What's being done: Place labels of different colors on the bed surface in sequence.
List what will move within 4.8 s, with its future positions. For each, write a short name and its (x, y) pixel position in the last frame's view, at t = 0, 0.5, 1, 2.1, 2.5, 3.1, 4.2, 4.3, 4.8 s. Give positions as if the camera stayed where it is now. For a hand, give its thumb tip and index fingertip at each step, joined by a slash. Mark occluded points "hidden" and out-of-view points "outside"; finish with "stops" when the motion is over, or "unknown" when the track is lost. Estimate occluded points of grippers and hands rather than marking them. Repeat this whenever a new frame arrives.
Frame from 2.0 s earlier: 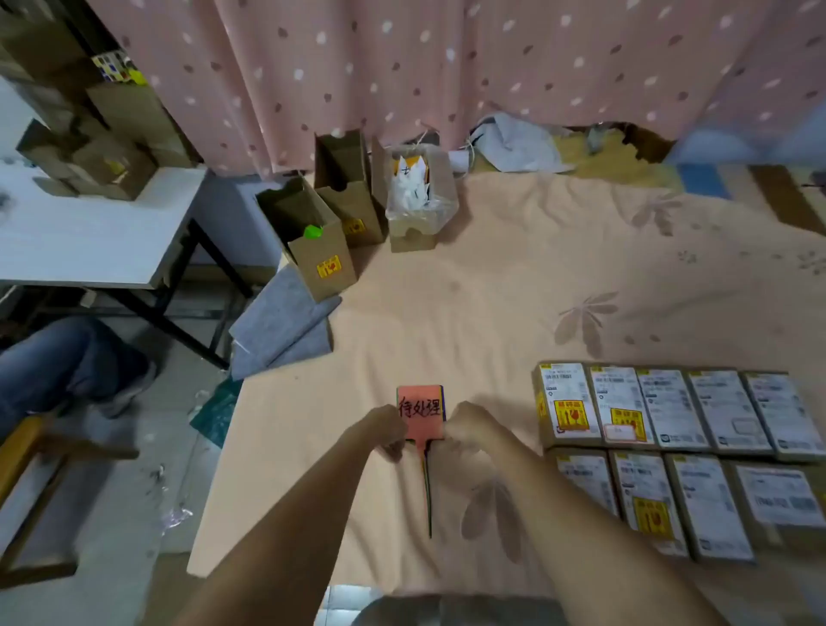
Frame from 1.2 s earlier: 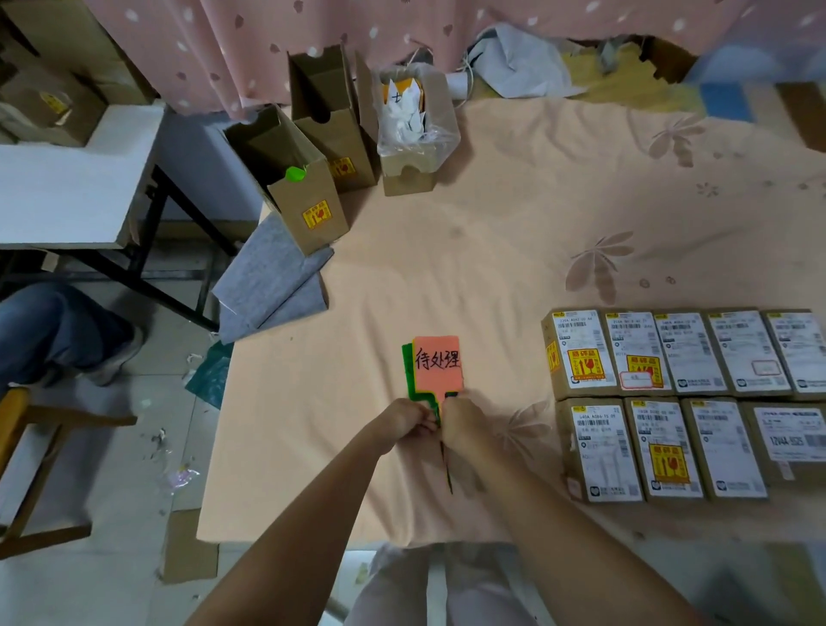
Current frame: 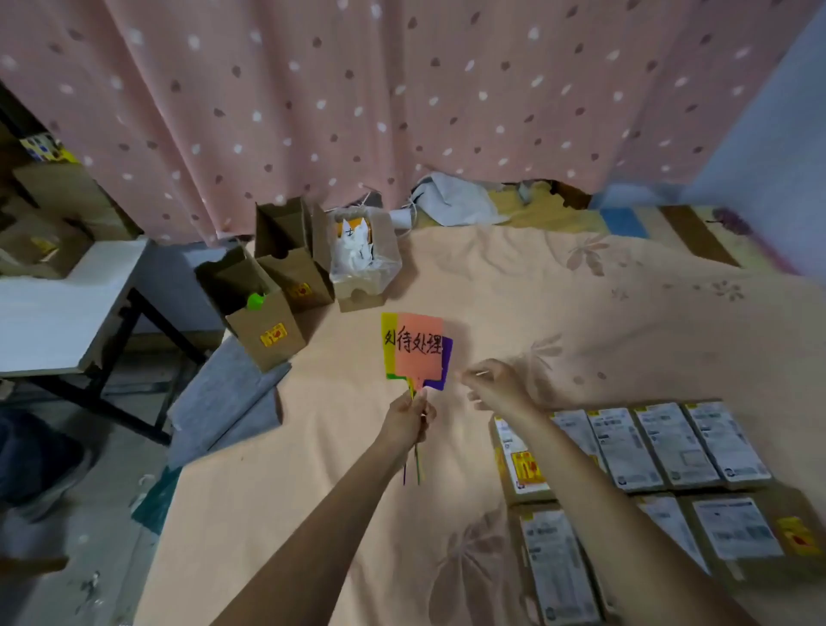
orange label tag: (419, 346) (523, 323) (510, 255) (439, 308) stops
yellow label tag: (391, 342) (478, 326) (435, 320) (413, 312) (480, 313) (566, 311) (542, 303) (538, 306) (549, 303)
green label tag: (392, 374) (490, 352) (450, 344) (426, 335) (504, 335) (557, 316) (502, 334) (504, 331) (525, 327)
purple label tag: (443, 364) (534, 357) (478, 326) (452, 319) (485, 347) (568, 342) (510, 355) (512, 355) (534, 353)
left hand: (421, 389)/(427, 409) (521, 358)/(531, 390) (463, 355)/(475, 376) (439, 346)/(447, 369) (496, 358)/(500, 385) (578, 351)/(601, 377) (513, 364)/(532, 383) (514, 362)/(534, 380) (536, 361)/(556, 382)
right hand: (456, 374)/(464, 377) (525, 338)/(537, 347) (514, 268)/(519, 271) (463, 301)/(467, 312) (488, 327)/(499, 338) (594, 330)/(606, 336) (572, 315)/(565, 310) (571, 316)/(559, 310) (579, 314)/(575, 317)

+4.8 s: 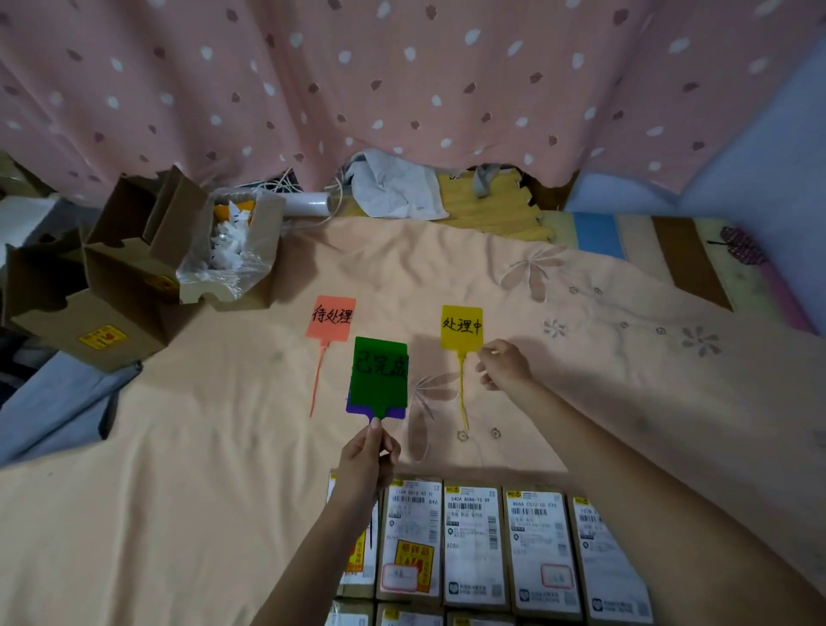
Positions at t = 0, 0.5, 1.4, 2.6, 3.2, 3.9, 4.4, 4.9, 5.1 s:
green label tag: (379, 370) (485, 383) (654, 309) hidden (599, 344) stops
purple label tag: (376, 408) (445, 382) (563, 391) (638, 338) (717, 352) (740, 362) stops
left hand: (377, 418)/(391, 452) (462, 427)/(473, 468) (591, 437)/(614, 471) (675, 379)/(698, 410) (616, 402)/(634, 419) (615, 397)/(626, 404) (505, 404)/(504, 406) (266, 469)/(274, 466) (267, 492)/(275, 487)
right hand: (481, 352)/(478, 354) (484, 406)/(482, 396) (676, 336)/(686, 322) (679, 368)/(677, 368) (765, 379)/(766, 360) (756, 381)/(760, 373) (663, 415)/(670, 387) (447, 498)/(465, 460) (400, 525)/(418, 486)

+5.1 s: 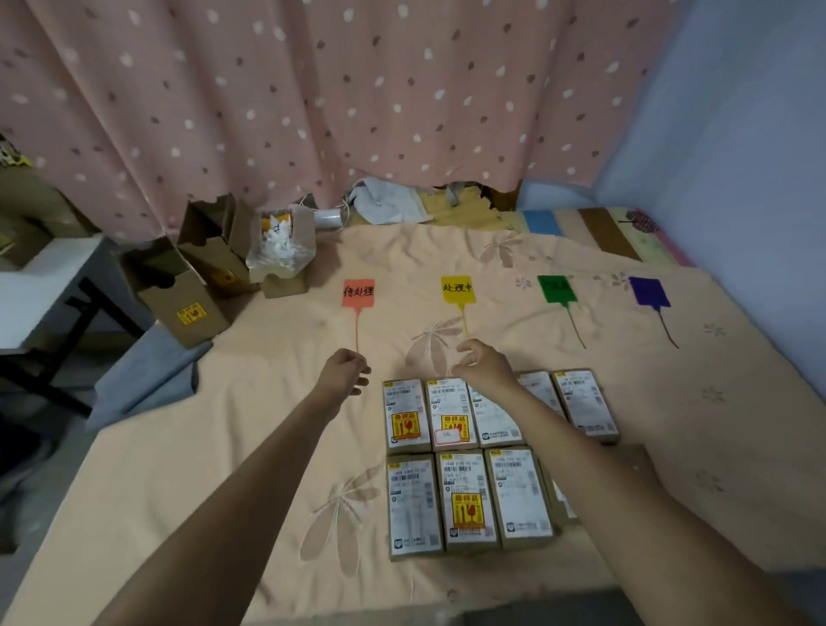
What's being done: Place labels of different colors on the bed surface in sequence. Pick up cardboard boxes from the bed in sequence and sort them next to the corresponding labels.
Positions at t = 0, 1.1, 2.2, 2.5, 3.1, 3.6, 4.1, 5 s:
small cardboard box with several fragile stickers: (407, 414) (395, 408) (378, 350) (371, 339) (380, 325) (381, 321) (390, 307) (384, 273)
left hand: (360, 362)/(363, 362) (371, 410)/(380, 406) (372, 337)/(375, 355) (359, 320)/(370, 341) (365, 323)/(362, 325) (369, 322)/(369, 323) (383, 313)/(391, 307) (379, 283)/(383, 277)
right hand: (451, 367)/(456, 352) (397, 401)/(408, 392) (391, 338)/(402, 331) (363, 347)/(387, 333) (379, 315)/(375, 325) (388, 314)/(380, 321) (392, 315)/(394, 306) (382, 278)/(387, 278)

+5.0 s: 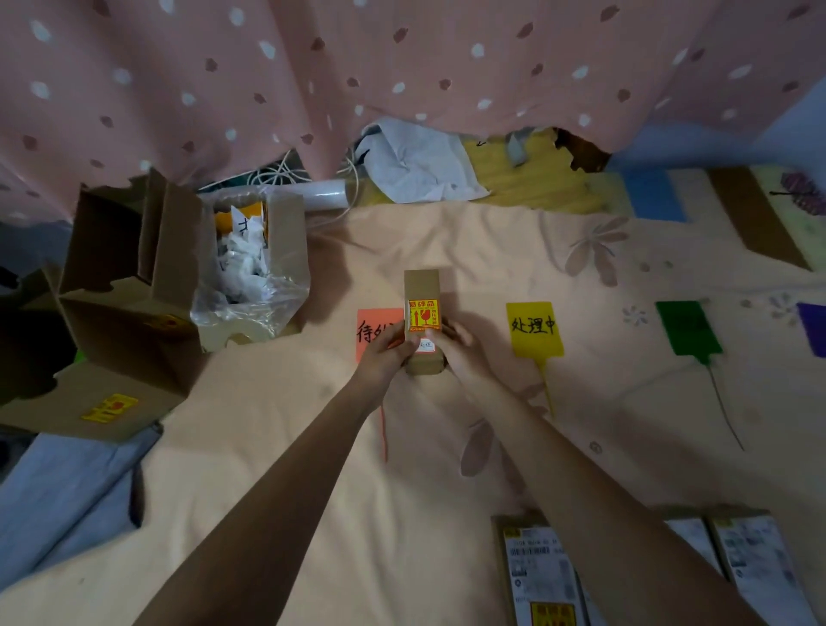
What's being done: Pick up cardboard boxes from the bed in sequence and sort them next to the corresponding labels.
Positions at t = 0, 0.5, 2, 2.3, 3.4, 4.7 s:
small cardboard box with handwritten numbers: (542, 577) (542, 577) (510, 575) (524, 566) (617, 568) outside
left hand: (417, 342)/(421, 325) (425, 368)/(425, 355) (508, 616)/(505, 597) (490, 584)/(489, 589) (647, 610)/(627, 573) outside
right hand: (421, 332)/(427, 322) (467, 356)/(480, 340) (554, 615)/(552, 599) (546, 605)/(541, 571) outside/(647, 606) outside

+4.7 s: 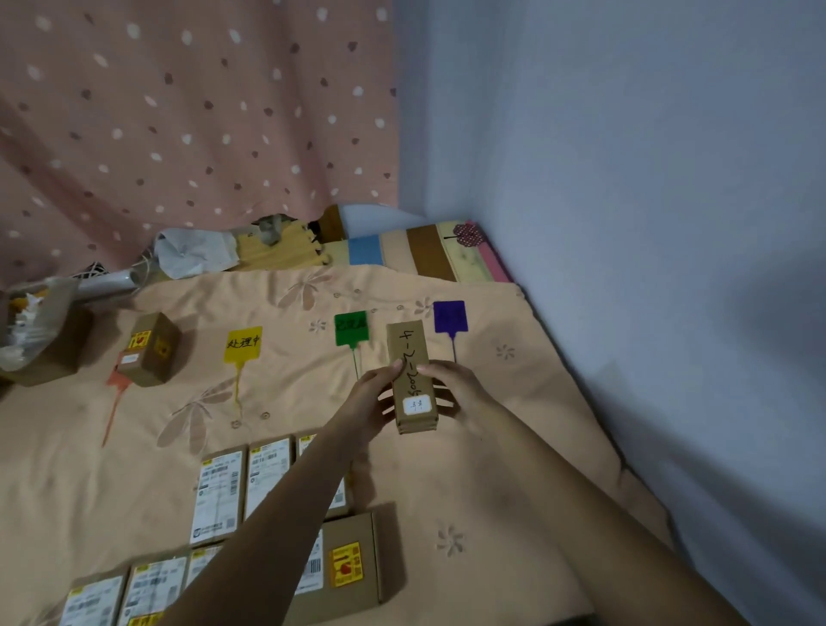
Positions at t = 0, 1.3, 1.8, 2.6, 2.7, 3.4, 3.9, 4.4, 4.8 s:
small cardboard box with handwritten numbers: (412, 376) (484, 303) (478, 303) stops
left hand: (405, 363)/(419, 375) (479, 302)/(482, 304) (474, 300)/(476, 308) (406, 328)/(409, 334) (382, 344)/(384, 350) (150, 483)/(169, 483) (142, 471)/(150, 477) (186, 479)/(189, 485) (192, 498)/(198, 500)
right hand: (416, 367)/(415, 370) (490, 299)/(487, 306) (481, 300)/(481, 312) (445, 310)/(448, 313) (427, 325)/(431, 329) (240, 472)/(257, 471) (199, 462)/(211, 469) (208, 475)/(237, 461) (198, 482)/(225, 473)

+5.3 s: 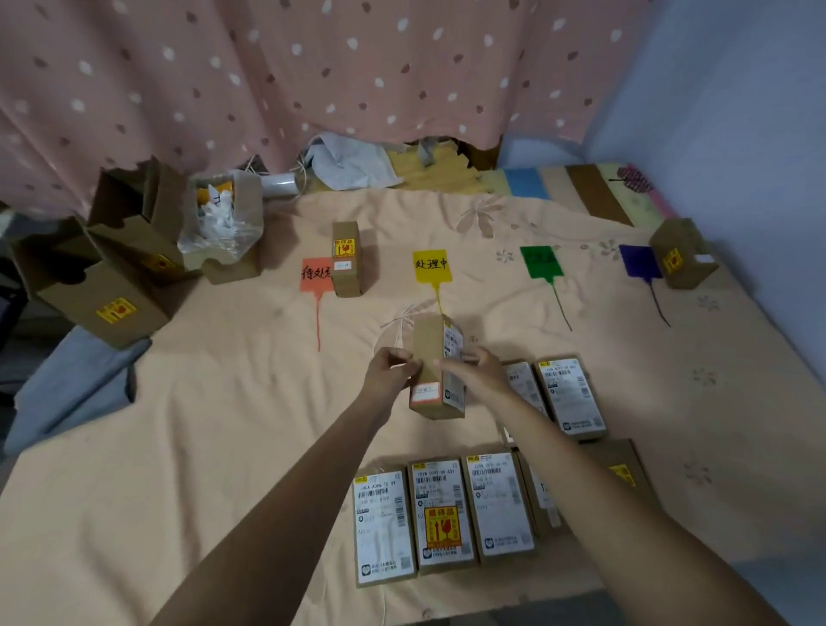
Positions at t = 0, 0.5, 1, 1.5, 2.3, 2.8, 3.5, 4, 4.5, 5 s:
small cardboard box with white shipping label: (436, 365) (420, 310) (436, 326) (478, 278) (467, 251) stops
small cardboard box with red-outlined sticker: (523, 394) (523, 394) (523, 394) (523, 394) (523, 394) (523, 394) (523, 394) (519, 402) (514, 397) (503, 376)
left hand: (417, 366)/(408, 363) (407, 312)/(416, 314) (429, 318)/(430, 332) (480, 283)/(476, 289) (468, 252)/(468, 261) (466, 242)/(465, 250) (475, 368)/(467, 376) (497, 403)/(498, 405) (498, 399)/(504, 398) (482, 379)/(492, 374)
right hand: (434, 358)/(455, 351) (430, 316)/(434, 301) (438, 329)/(444, 316) (479, 277)/(482, 279) (468, 247)/(467, 254) (495, 242)/(498, 249) (523, 377)/(528, 372) (535, 394)/(534, 386) (527, 388)/(526, 370) (493, 371)/(506, 356)

